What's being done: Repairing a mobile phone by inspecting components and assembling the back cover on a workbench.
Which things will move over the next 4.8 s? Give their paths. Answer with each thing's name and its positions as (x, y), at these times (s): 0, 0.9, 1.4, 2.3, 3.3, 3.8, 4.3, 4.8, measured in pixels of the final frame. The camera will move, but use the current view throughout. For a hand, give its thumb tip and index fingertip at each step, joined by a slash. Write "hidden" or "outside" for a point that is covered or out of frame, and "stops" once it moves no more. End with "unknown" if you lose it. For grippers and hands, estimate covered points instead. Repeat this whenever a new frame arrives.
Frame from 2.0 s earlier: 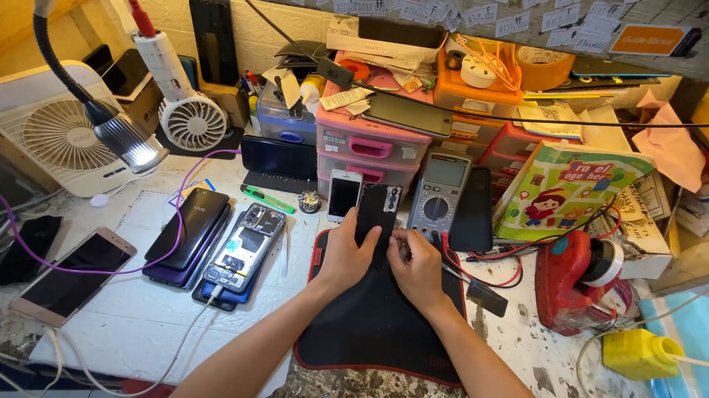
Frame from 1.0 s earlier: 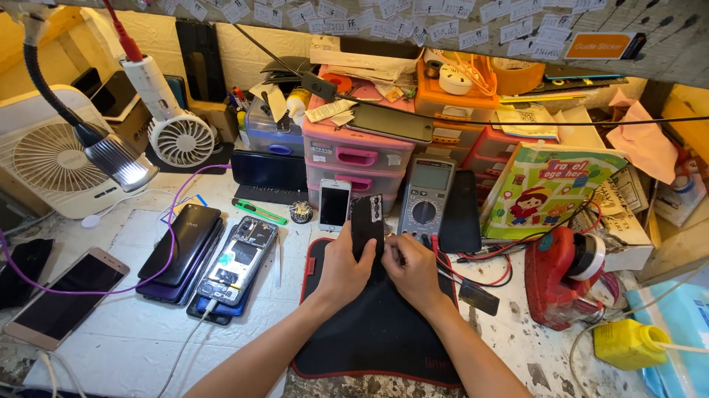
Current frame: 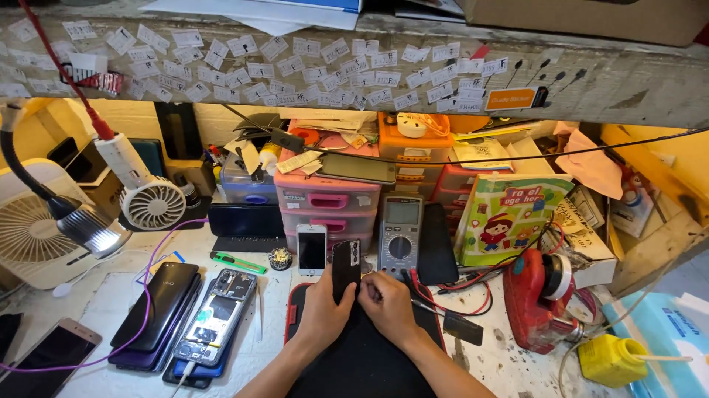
black phone back cover: (347, 274) (343, 272) (340, 273) (339, 275) (343, 271) (329, 268) (349, 284) (353, 290)
left hand: (354, 284)/(349, 270) (350, 277)/(344, 263) (348, 276)/(342, 260) (346, 273)/(333, 252) (350, 278)/(337, 254) (336, 266)/(329, 253) (356, 278)/(354, 269) (361, 282)/(361, 277)
right hand: (362, 286)/(362, 289) (361, 281)/(359, 284) (364, 276)/(356, 281) (364, 277)/(359, 274) (371, 282)/(369, 282) (416, 249)/(417, 250) (371, 277)/(368, 276) (377, 274)/(374, 275)

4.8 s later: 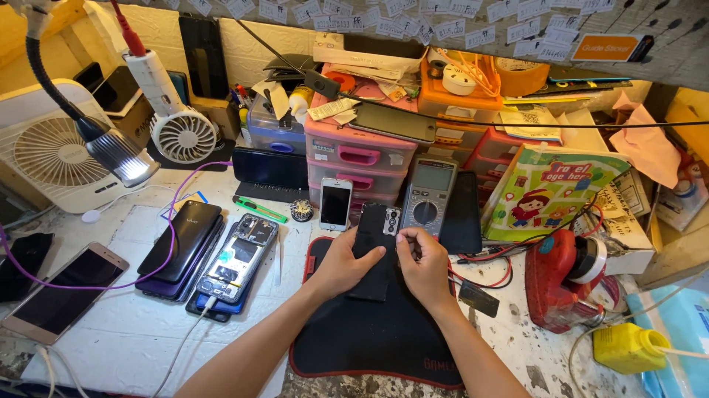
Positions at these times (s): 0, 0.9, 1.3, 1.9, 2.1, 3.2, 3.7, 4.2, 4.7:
black phone back cover: (374, 250) (361, 217) (349, 224) (348, 231) (355, 237) (374, 270) stops
left hand: (384, 244)/(384, 238) (328, 204)/(345, 194) (366, 220)/(365, 208) (360, 223)/(359, 226) (366, 226)/(364, 231) (391, 242)/(376, 244) (382, 247)/(371, 265) (384, 240)/(380, 246) (384, 245)/(374, 267)
right hand: (400, 237)/(396, 238) (397, 237)/(402, 236) (379, 248)/(380, 247) (378, 251)/(375, 258) (379, 251)/(376, 257) (393, 241)/(390, 245) (396, 247)/(395, 252) (405, 233)/(398, 248) (397, 245)/(395, 248)

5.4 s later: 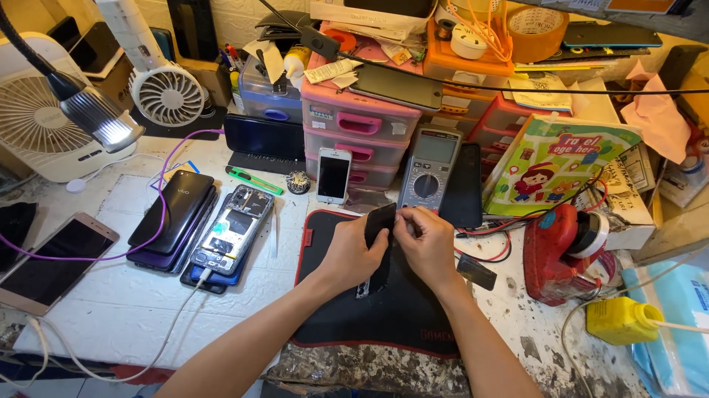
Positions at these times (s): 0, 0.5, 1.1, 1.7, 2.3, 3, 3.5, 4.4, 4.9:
black phone back cover: (377, 248) (382, 251) (378, 252) (373, 249) (377, 258) (371, 255) (359, 230) (367, 234) (362, 236)
left hand: (387, 224)/(380, 241) (389, 227)/(380, 251) (385, 226)/(377, 246) (379, 229)/(369, 248) (381, 238)/(374, 254) (385, 240)/(380, 255) (370, 210)/(375, 213) (378, 204)/(377, 212) (371, 205)/(365, 213)
right hand: (399, 216)/(393, 220) (401, 220)/(398, 224) (397, 218)/(395, 221) (395, 220)/(392, 219) (397, 230)/(396, 232) (410, 221)/(410, 227) (448, 215)/(446, 233) (384, 226)/(383, 234) (393, 219)/(382, 227)

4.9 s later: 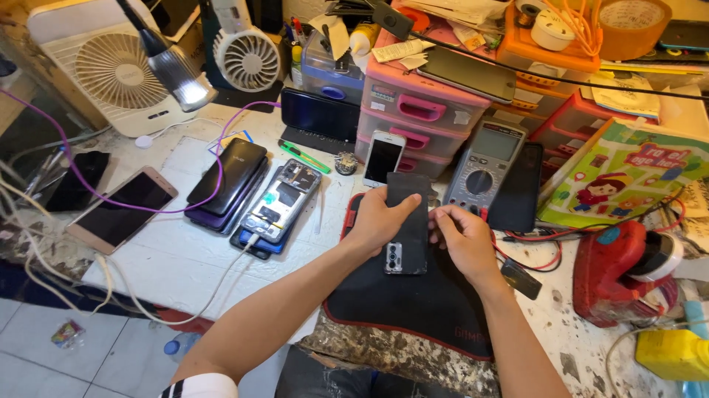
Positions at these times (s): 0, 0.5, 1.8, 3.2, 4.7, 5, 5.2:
black phone back cover: (407, 224) (430, 218) (402, 218) (414, 227) (418, 230) (414, 219) (408, 214)
left hand: (420, 195)/(413, 202) (432, 216)/(412, 233) (407, 185)/(409, 195) (420, 194)/(420, 202) (423, 198)/(421, 209) (416, 188)/(417, 196) (406, 181)/(409, 188)
right hand: (440, 213)/(427, 219) (451, 220)/(447, 217) (473, 211)/(473, 202) (479, 218)/(491, 195) (491, 208)/(496, 228) (448, 216)/(443, 234) (439, 224)/(437, 240)

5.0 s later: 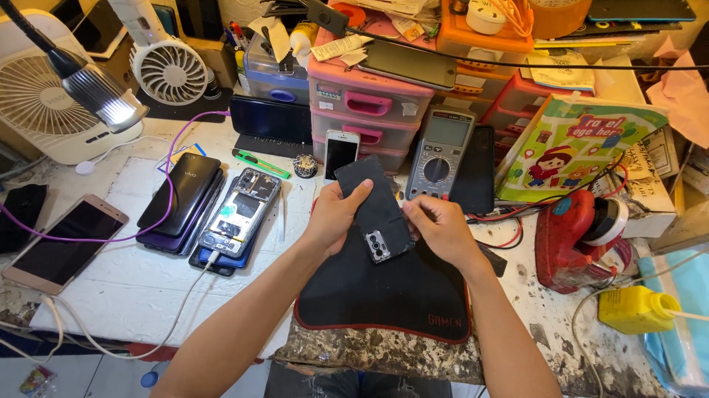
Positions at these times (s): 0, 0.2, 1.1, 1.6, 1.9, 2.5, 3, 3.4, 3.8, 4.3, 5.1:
black phone back cover: (374, 209) (368, 204) (354, 181) (374, 219) (365, 207) (363, 202) (352, 185) (327, 171) (334, 171) (327, 165) (312, 159)
left hand: (372, 178)/(375, 186) (362, 172)/(366, 178) (375, 188)/(372, 172) (405, 221)/(405, 218) (391, 204)/(395, 216) (386, 207)/(385, 194) (371, 196)/(371, 178) (345, 179)/(349, 163) (350, 182)/(353, 166) (346, 170)/(353, 158) (333, 161)/(350, 162)
right hand: (407, 202)/(404, 220) (399, 211)/(399, 227) (405, 204)/(400, 216) (419, 201)/(411, 204) (414, 199)/(405, 203) (418, 204)/(410, 208) (415, 207)/(407, 209) (413, 215)/(407, 221) (427, 205)/(429, 229) (401, 213)/(404, 223) (327, 302)/(311, 272)

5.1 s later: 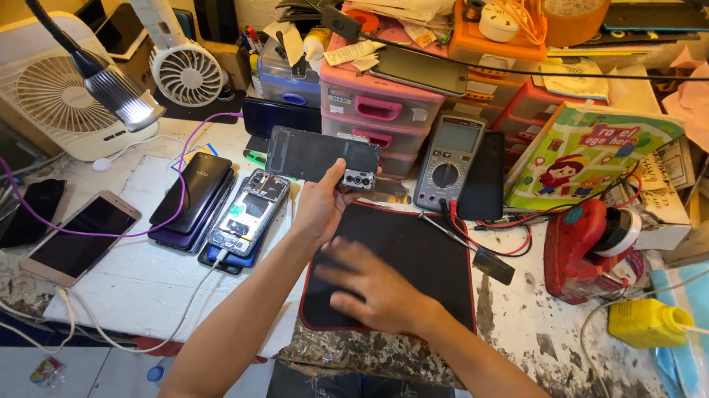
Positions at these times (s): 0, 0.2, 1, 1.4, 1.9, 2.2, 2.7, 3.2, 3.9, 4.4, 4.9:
black phone back cover: (322, 159) (320, 156) (361, 180) (372, 204) (370, 200) (372, 198) (371, 202) (383, 216) (333, 167) (340, 167) (355, 179)
left hand: (343, 161)/(360, 163) (343, 161)/(349, 157) (382, 190)/(384, 173) (389, 209)/(391, 191) (393, 210)/(395, 203) (399, 204)/(396, 204) (397, 205)/(393, 207) (403, 219)/(396, 225) (362, 174)/(372, 159) (360, 174)/(375, 173) (375, 191)/(388, 188)
right hand: (333, 301)/(317, 271) (306, 329)/(300, 280) (411, 207)/(404, 204) (416, 210)/(409, 210) (418, 206)/(408, 206) (416, 208)/(408, 212) (417, 206)/(406, 212) (414, 212)/(409, 212) (400, 224)/(392, 226) (321, 314)/(303, 306) (406, 215)/(400, 213)

